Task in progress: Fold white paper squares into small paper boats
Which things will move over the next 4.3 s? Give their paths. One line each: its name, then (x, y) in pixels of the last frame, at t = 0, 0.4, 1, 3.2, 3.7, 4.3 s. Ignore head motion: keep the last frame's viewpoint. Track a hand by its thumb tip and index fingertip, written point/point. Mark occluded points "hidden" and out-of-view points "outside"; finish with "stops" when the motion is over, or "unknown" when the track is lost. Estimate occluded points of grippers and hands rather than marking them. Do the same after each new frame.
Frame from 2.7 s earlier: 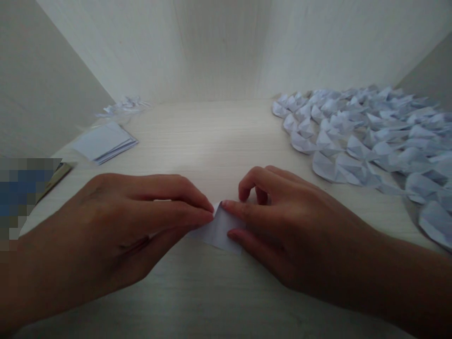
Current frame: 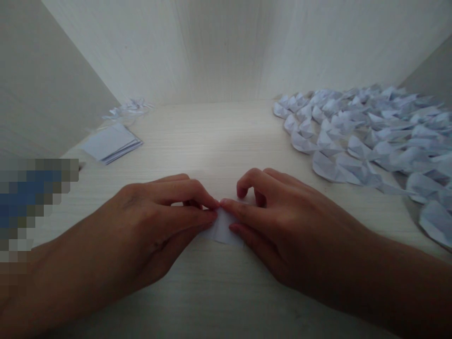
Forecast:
small folded white paper: (225, 226) (225, 226) (224, 225) (222, 215) (229, 214) (227, 215)
right hand: (235, 218)/(224, 215) (234, 217)/(227, 220) (234, 216)/(228, 221) (241, 206)/(220, 195) (243, 207)/(225, 179) (238, 209)/(225, 205)

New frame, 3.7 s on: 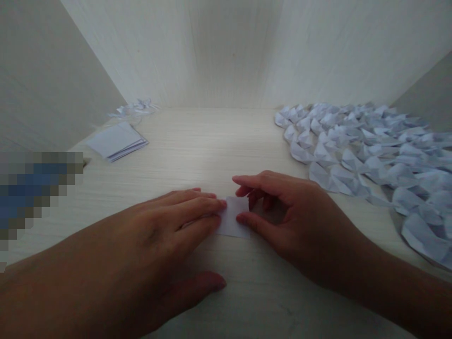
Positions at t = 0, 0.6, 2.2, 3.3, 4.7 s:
small folded white paper: (230, 217) (229, 217) (226, 210) (229, 221) (235, 196)
left hand: (209, 262)/(231, 221) (211, 274)/(231, 211) unknown
right hand: (244, 210)/(228, 183) (239, 212)/(227, 208) (242, 220)/(228, 233) (254, 273)/(236, 227) (238, 227)/(267, 188)

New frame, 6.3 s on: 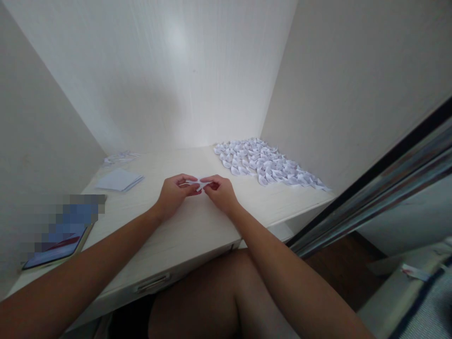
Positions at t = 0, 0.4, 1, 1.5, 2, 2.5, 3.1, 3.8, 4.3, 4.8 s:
small folded white paper: (198, 185) (203, 185) (202, 183) (203, 182) (207, 185) (207, 190) (204, 183) (206, 180) (207, 187) (212, 186)
left hand: (202, 185)/(196, 181) (203, 193)/(202, 183) (202, 185)/(199, 184) (202, 186)/(196, 180) (198, 179)/(199, 182) (201, 186)/(202, 189) (199, 183)/(198, 188) (197, 179)/(196, 185) (202, 187)/(198, 187) (201, 195)/(204, 189)
right hand: (206, 187)/(200, 181) (207, 184)/(202, 183) (202, 185)/(203, 182) (204, 184)/(206, 180) (206, 185)/(207, 184) (205, 188)/(206, 188) (209, 182)/(212, 181) (216, 175)/(214, 180) (214, 184)/(217, 183) (216, 184)/(219, 183)

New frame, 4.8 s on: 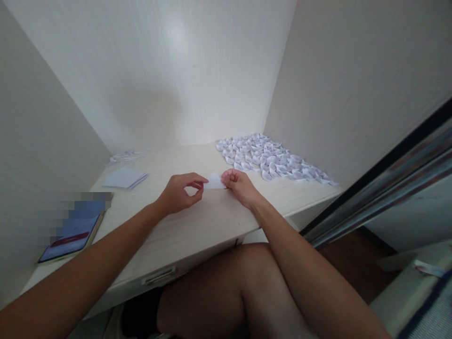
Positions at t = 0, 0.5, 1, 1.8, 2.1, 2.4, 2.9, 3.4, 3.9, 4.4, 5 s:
small folded white paper: (215, 182) (212, 176) (211, 174) (206, 169) (199, 168) (194, 163) (202, 164) (204, 168) (212, 191) (211, 189) (212, 197)
left hand: (204, 191)/(207, 185) (206, 181)/(205, 181) (207, 179)/(204, 179) (203, 174)/(195, 166) (203, 173)/(192, 166) (193, 163)/(184, 161) (196, 166)/(193, 166) (195, 167)/(196, 167) (209, 188)/(208, 182) (208, 185)/(208, 183) (207, 194)/(208, 193)
right hand: (219, 180)/(222, 178) (220, 183)/(220, 174) (216, 178)/(218, 178) (208, 173)/(214, 169) (205, 171)/(210, 167) (202, 166)/(210, 164) (208, 165)/(209, 169) (217, 169)/(217, 171) (218, 191)/(217, 189) (217, 187)/(215, 185) (217, 196)/(212, 194)

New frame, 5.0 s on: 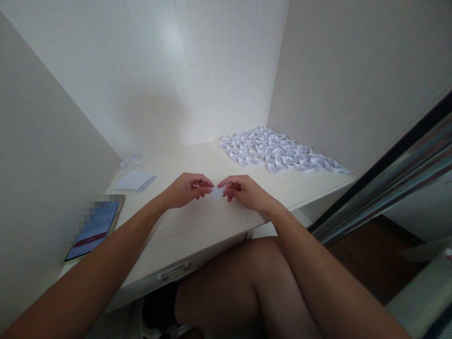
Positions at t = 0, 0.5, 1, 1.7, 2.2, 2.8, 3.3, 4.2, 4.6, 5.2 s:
small folded white paper: (218, 193) (217, 188) (218, 187) (216, 193) (212, 182) (205, 173) (207, 181) (209, 186) (208, 200) (212, 198)
left hand: (213, 191)/(213, 189) (215, 181)/(217, 183) (215, 178)/(214, 182) (214, 178)/(212, 187) (208, 167)/(210, 182) (196, 155)/(200, 171) (203, 162)/(205, 178) (206, 170)/(207, 180) (205, 184)/(206, 193) (210, 184)/(213, 193)
right hand: (223, 192)/(218, 190) (222, 190)/(219, 184) (222, 189)/(221, 184) (219, 199)/(220, 193) (219, 187)/(218, 190) (211, 174)/(217, 172) (211, 185)/(217, 184) (217, 186)/(221, 186) (217, 192)/(224, 190) (217, 189)/(224, 175)

